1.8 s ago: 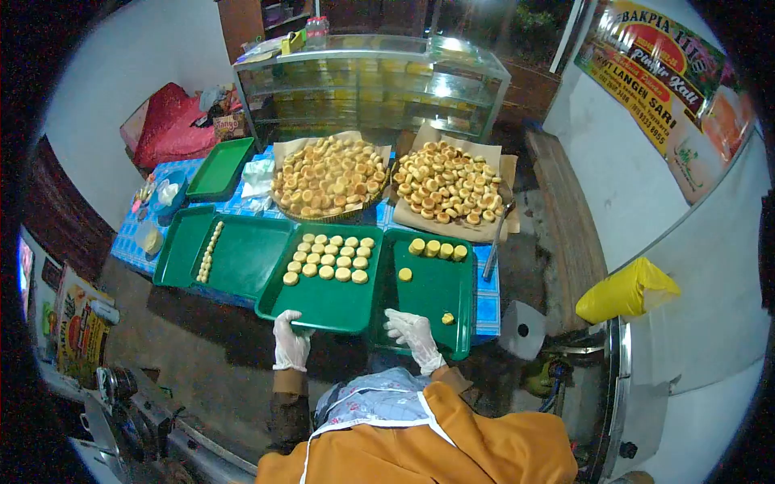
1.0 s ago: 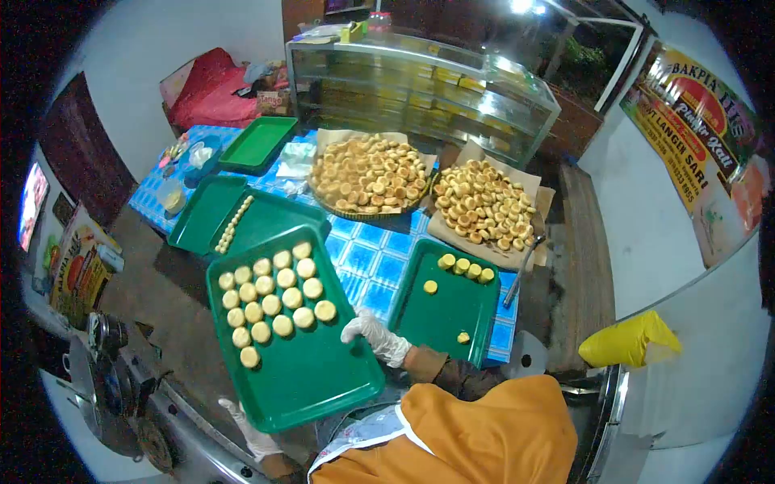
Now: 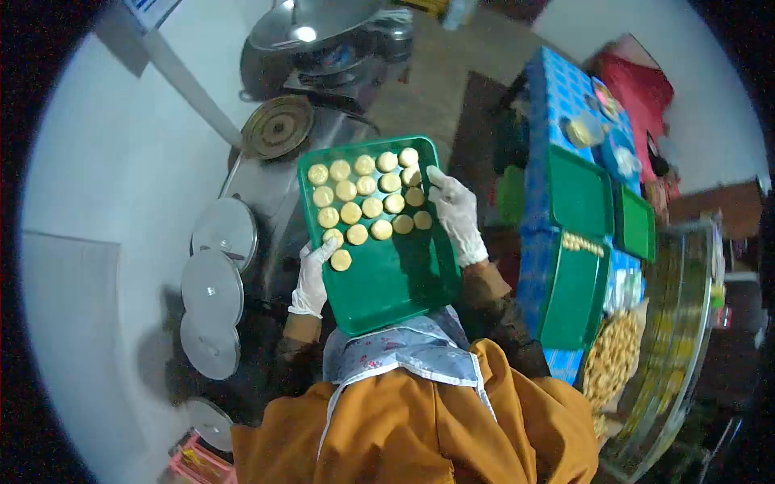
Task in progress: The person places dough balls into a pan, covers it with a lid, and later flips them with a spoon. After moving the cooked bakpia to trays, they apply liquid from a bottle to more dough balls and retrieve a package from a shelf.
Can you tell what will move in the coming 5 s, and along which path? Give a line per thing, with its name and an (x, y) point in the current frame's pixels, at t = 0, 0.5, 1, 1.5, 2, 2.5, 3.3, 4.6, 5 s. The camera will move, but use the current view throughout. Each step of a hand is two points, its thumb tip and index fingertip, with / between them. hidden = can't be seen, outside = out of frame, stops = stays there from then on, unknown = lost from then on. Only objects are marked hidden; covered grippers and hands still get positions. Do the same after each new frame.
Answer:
green plastic tray: (379, 236) (383, 198) (399, 188) (417, 188) (388, 194) (383, 185) (400, 171) (372, 192) (376, 180)
round dough ball: (412, 177) (383, 159) (380, 145) (383, 107) (375, 128) (366, 131) stops
round dough ball: (409, 157) (373, 136) (367, 129) (360, 144) (332, 165) hidden hidden (356, 142) (356, 142)
round dough ball: (386, 161) (361, 146) (357, 144) (357, 162) (332, 182) (333, 159) hidden (324, 180) (329, 163)
round dough ball: (364, 165) (346, 155) (346, 157) (354, 181) (332, 200) (328, 175) (355, 134) (322, 196) (326, 179)
round dough ball: (390, 183) (371, 159) (372, 153) (377, 166) (350, 181) (349, 163) hidden (340, 180) (345, 164)
round dough ball: (414, 196) (408, 180) (401, 165) (395, 151) (365, 164) hidden hidden (355, 164) (361, 150)
round dough ball: (394, 203) (383, 171) (387, 162) (395, 169) (367, 180) (366, 167) hidden (356, 179) (361, 165)
round dough ball: (421, 220) (408, 172) (413, 156) (417, 151) (384, 159) hidden hidden (373, 160) (378, 149)
round dough ball: (402, 224) (397, 182) (405, 169) (416, 168) (386, 175) (385, 167) hidden (373, 175) (377, 162)
round dough ball: (381, 229) (385, 193) (397, 183) (415, 187) (388, 193) (381, 184) (395, 170) (373, 191) (377, 177)
round dough ball: (372, 207) (369, 182) (377, 177) (394, 188) (368, 198) (361, 184) (379, 159) (355, 196) (358, 181)
left hand: (335, 239)/(341, 231) (357, 215)/(356, 212) (380, 215)/(372, 212) (417, 224)/(401, 226) (390, 230)/(382, 230) (377, 215)/(374, 215) (383, 161)/(379, 164) (373, 224)/(366, 230) (374, 212)/(369, 214)
right hand: (431, 189)/(432, 172) (383, 157)/(386, 152) (382, 151)/(380, 147) (383, 108)/(376, 102) (372, 124)/(365, 122) (338, 152)/(339, 152) (361, 141)/(369, 132) (356, 138)/(351, 138) (342, 141)/(335, 139)

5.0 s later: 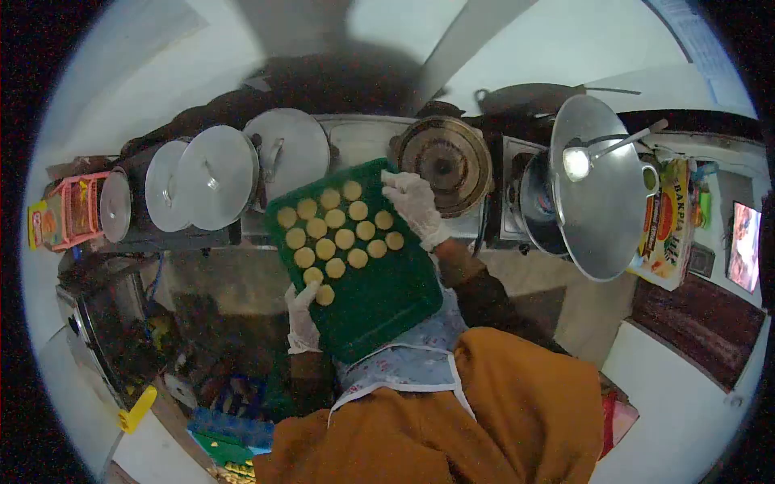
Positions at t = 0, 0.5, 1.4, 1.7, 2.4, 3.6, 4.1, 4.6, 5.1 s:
round dough ball: (351, 190) (354, 195) (409, 160) stops
round dough ball: (329, 198) (332, 204) (312, 211) (315, 209) (338, 196) (413, 140) stops
round dough ball: (358, 211) (360, 218) (340, 219) (342, 218) hidden (344, 210) (355, 213) (429, 139) (432, 135)
round dough ball: (384, 220) (379, 221) (368, 224) (370, 224) hidden (373, 216) stops
round dough ball: (344, 238) (347, 244) (332, 249) (335, 247) (352, 235) (337, 239) stops
right hand: (387, 190)/(388, 177) (351, 199)/(360, 192) (408, 161)/(408, 155) (415, 153)/(416, 146) (335, 198)/(344, 193) (420, 136)/(422, 129) (360, 213)/(355, 201) (431, 136)/(432, 134) (429, 137)/(435, 130)

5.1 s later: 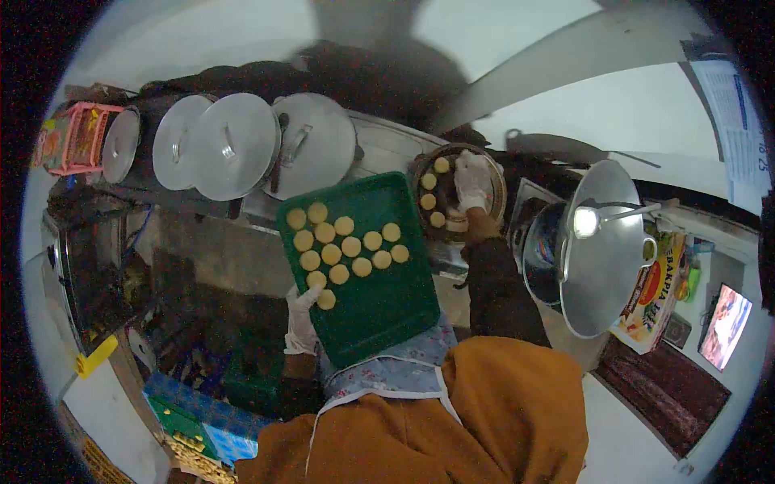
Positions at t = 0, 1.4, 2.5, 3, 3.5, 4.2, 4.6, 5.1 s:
green plastic tray: (358, 267) (355, 267) (355, 266) (360, 262) (393, 267) (376, 250) (362, 243) (371, 244)
round dough ball: (391, 231) (387, 231) (388, 231) (396, 226) (444, 211) (488, 197) (480, 168) (479, 167)
round dough ball: (373, 241) (367, 239) (369, 239) (378, 233) (424, 250) (405, 226) (385, 216) (393, 213)
round dough ball: (400, 253) (396, 253) (397, 252) (403, 248) (407, 247) (413, 244) (404, 237) (412, 236)
round dough ball: (381, 259) (377, 258) (378, 257) (384, 253) (415, 264) (400, 247) (388, 239) (397, 237)
round dough ball: (361, 266) (357, 266) (358, 264) (364, 259) (393, 264) (377, 250) (366, 246) (375, 242)
round dough ball: (351, 247) (347, 245) (349, 245) (355, 237) (389, 239) (370, 225) (355, 224) (366, 219)
left hand: (317, 284)/(320, 273) (314, 284)/(320, 273) (315, 283)/(319, 270) (317, 277)/(323, 264) (342, 271)/(352, 256) (328, 261)/(326, 242) (319, 261)/(316, 248) (327, 258)/(332, 245)
right hand: (456, 165)/(463, 160) (450, 169)/(455, 160) (464, 166)/(468, 165) (431, 186)/(426, 179) (412, 235)/(415, 228) (487, 193)/(490, 192) (481, 167)/(486, 166) (421, 194)/(422, 179)

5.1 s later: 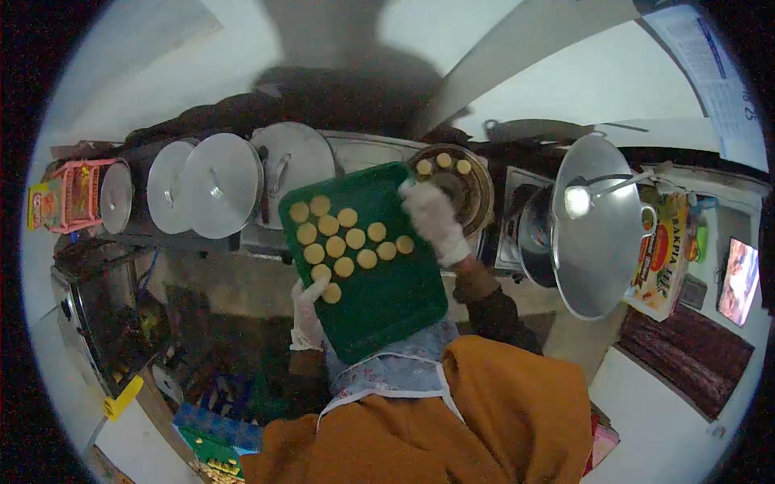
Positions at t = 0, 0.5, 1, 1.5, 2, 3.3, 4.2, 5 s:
round dough ball: (377, 231) (377, 241) (472, 183) stops
round dough ball: (404, 244) (397, 244) (390, 243) (391, 243) hidden (476, 202) stops
round dough ball: (386, 250) (379, 251) (372, 252) (371, 252) (381, 260) (378, 255) (447, 229) (444, 228)
round dough ball: (367, 259) (369, 261) (353, 262) (352, 263) (362, 268) (358, 265) (354, 269) (362, 266)
round dough ball: (355, 238) (357, 240) (339, 243) (338, 245) (350, 249) (345, 247) (341, 249) (353, 248)
left hand: (324, 280)/(328, 267) (327, 279)/(330, 266) (311, 288)/(311, 275) (312, 288)/(312, 274) (319, 290)/(323, 275) (315, 292)/(318, 279) (311, 290)/(312, 278) (321, 286)/(325, 273)
right hand: (406, 204)/(405, 189) (377, 248)/(380, 234) (469, 183)/(474, 177) (481, 180)/(483, 177) (401, 254)/(392, 240) (438, 221)/(440, 206) (445, 229)/(449, 224) (361, 268)/(367, 254)

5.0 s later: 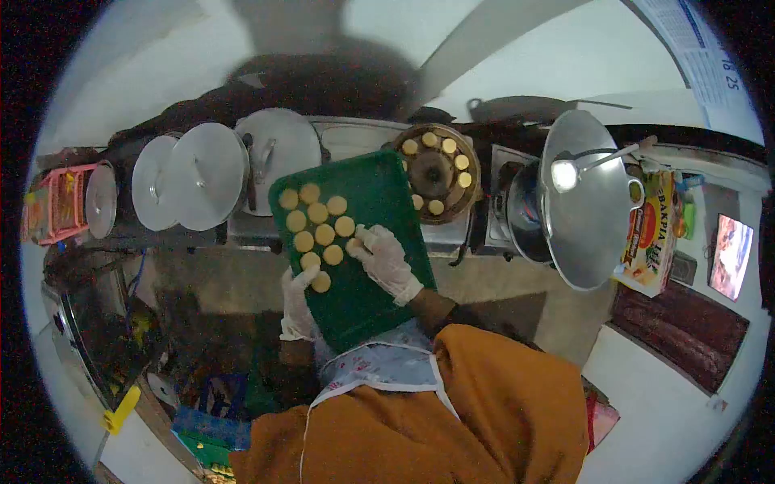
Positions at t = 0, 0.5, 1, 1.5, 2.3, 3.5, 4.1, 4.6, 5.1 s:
green plastic tray: (352, 249) (359, 247) (350, 246) (341, 248) (337, 248) (336, 249) (334, 249) (342, 250) (341, 246)
round dough ball: (354, 247) (452, 197) (453, 197) (453, 196) (447, 201) stops
round dough ball: (344, 226) (349, 223) (334, 226) (324, 228) (320, 228) (318, 229) (320, 227) (334, 226) (437, 193)
left hand: (313, 266)/(316, 253) (319, 267)/(319, 255) (309, 272)/(308, 261) (303, 274)/(302, 260) (298, 273)/(296, 260) (299, 276)/(295, 259) (297, 271)/(297, 260) (307, 274)/(309, 258) (300, 273)/(300, 261)
right hand: (352, 248)/(358, 234) (446, 200)/(453, 197) (454, 197)/(455, 191) (439, 206)/(442, 199) (469, 181)/(472, 169) (467, 175)/(474, 174) (468, 176)/(469, 171) (331, 228)/(339, 215) (435, 194)/(442, 186)

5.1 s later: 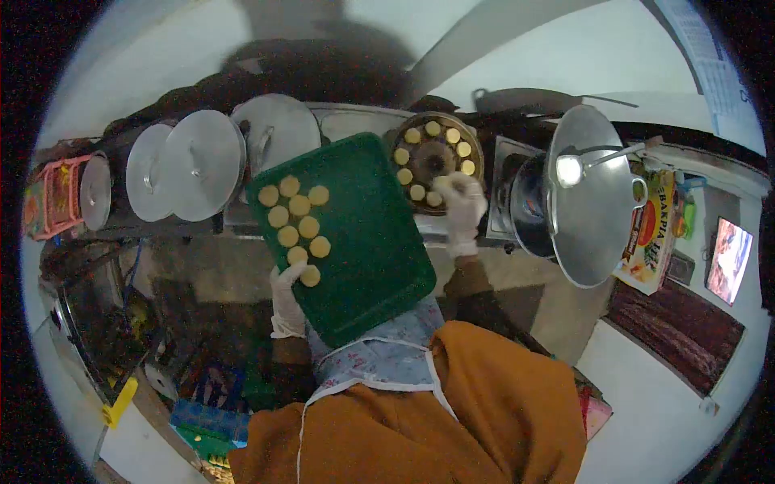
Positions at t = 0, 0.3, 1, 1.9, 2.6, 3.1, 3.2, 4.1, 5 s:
green plastic tray: (341, 238) (340, 238) (338, 240) (324, 243) stops
round dough ball: (442, 185) (464, 184) stops
left hand: (299, 266)/(299, 253) (297, 265)/(298, 253) (296, 271)/(294, 258) (285, 277)/(283, 263) stops
right hand: (440, 186)/(447, 178) (462, 184)/(470, 181) (463, 184)/(462, 177) (399, 156)/(409, 155) (398, 172)/(408, 173) (418, 188)/(424, 186) (415, 188)/(420, 185) (434, 195)/(441, 194) (461, 188)/(463, 183)

